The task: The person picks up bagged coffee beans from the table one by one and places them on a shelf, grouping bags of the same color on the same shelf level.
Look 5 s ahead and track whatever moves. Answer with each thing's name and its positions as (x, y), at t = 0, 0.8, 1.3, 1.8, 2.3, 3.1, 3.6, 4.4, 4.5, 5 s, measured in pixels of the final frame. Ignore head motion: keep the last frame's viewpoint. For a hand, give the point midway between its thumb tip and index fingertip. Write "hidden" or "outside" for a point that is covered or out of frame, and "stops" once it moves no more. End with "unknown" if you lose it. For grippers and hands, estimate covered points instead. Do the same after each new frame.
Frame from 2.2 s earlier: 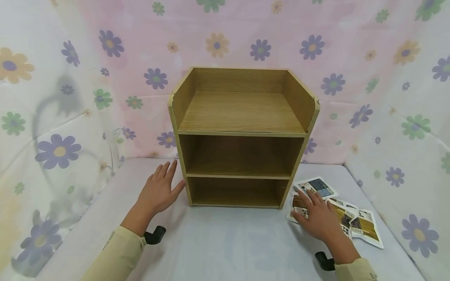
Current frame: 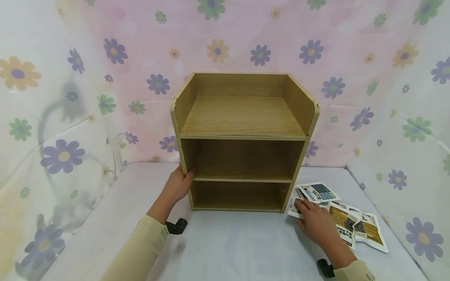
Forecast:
brown and white coffee bag: (305, 210) (312, 201) (315, 196) (318, 186) (321, 178) (319, 165) (311, 154) (294, 137) (291, 135) (281, 132)
right hand: (292, 210) (302, 199) (309, 193) (316, 183) (322, 175) (327, 164) (320, 153) (300, 136) (297, 134) (284, 132)

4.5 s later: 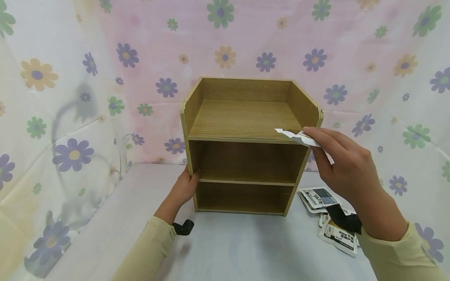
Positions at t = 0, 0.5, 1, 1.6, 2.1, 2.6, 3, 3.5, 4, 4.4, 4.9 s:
brown and white coffee bag: (298, 137) (288, 135) (279, 135) (277, 132) (275, 126) (272, 122) stops
right hand: (304, 137) (290, 135) (277, 137) (269, 137) (265, 132) (261, 126) (260, 122) (261, 123) (268, 128) (274, 132) (285, 142)

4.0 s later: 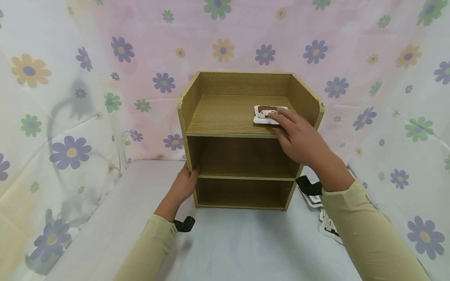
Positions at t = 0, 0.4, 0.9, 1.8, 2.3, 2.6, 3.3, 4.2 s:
right hand: (267, 123) (273, 127) (284, 138) (308, 158) (311, 174) (312, 183) (312, 195) (315, 210)

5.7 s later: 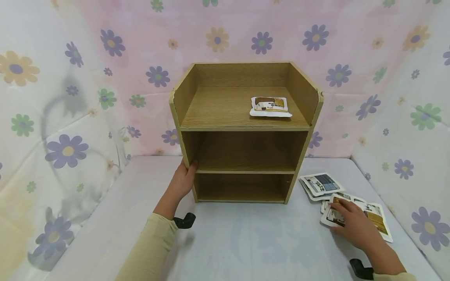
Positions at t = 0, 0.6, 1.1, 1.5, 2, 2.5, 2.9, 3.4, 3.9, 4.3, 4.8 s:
brown and white coffee bag: (343, 215) (344, 211) (347, 207) (347, 203) (346, 198) (345, 197) (343, 193) (334, 186) (321, 174) (314, 168) (302, 160)
right hand: (325, 218) (328, 213) (332, 207) (335, 201) (336, 194) (335, 189) (333, 185) (329, 180) (322, 169) (318, 161) (308, 151)

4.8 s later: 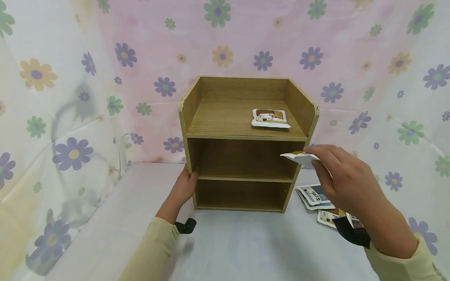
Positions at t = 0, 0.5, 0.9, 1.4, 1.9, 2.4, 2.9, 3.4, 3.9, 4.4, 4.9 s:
brown and white coffee bag: (303, 159) (294, 149) (284, 142) (274, 135) (263, 128) (250, 125) (239, 124) (231, 127) (229, 128) (230, 125) (229, 121)
right hand: (306, 157) (297, 146) (287, 140) (276, 133) (264, 125) (250, 123) (239, 122) (227, 126) (219, 130) (219, 130) (217, 125)

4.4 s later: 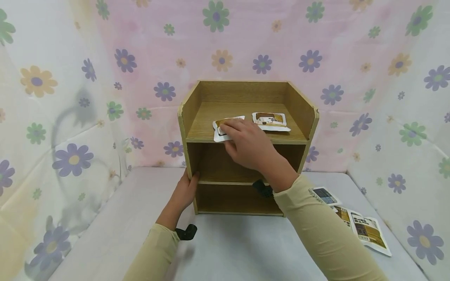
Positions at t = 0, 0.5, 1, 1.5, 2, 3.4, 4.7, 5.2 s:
brown and white coffee bag: (229, 129) (229, 124) (227, 120) stops
right hand: (218, 134) (216, 129) (213, 124) (212, 123) (214, 126) (242, 142) (269, 163) (278, 170)

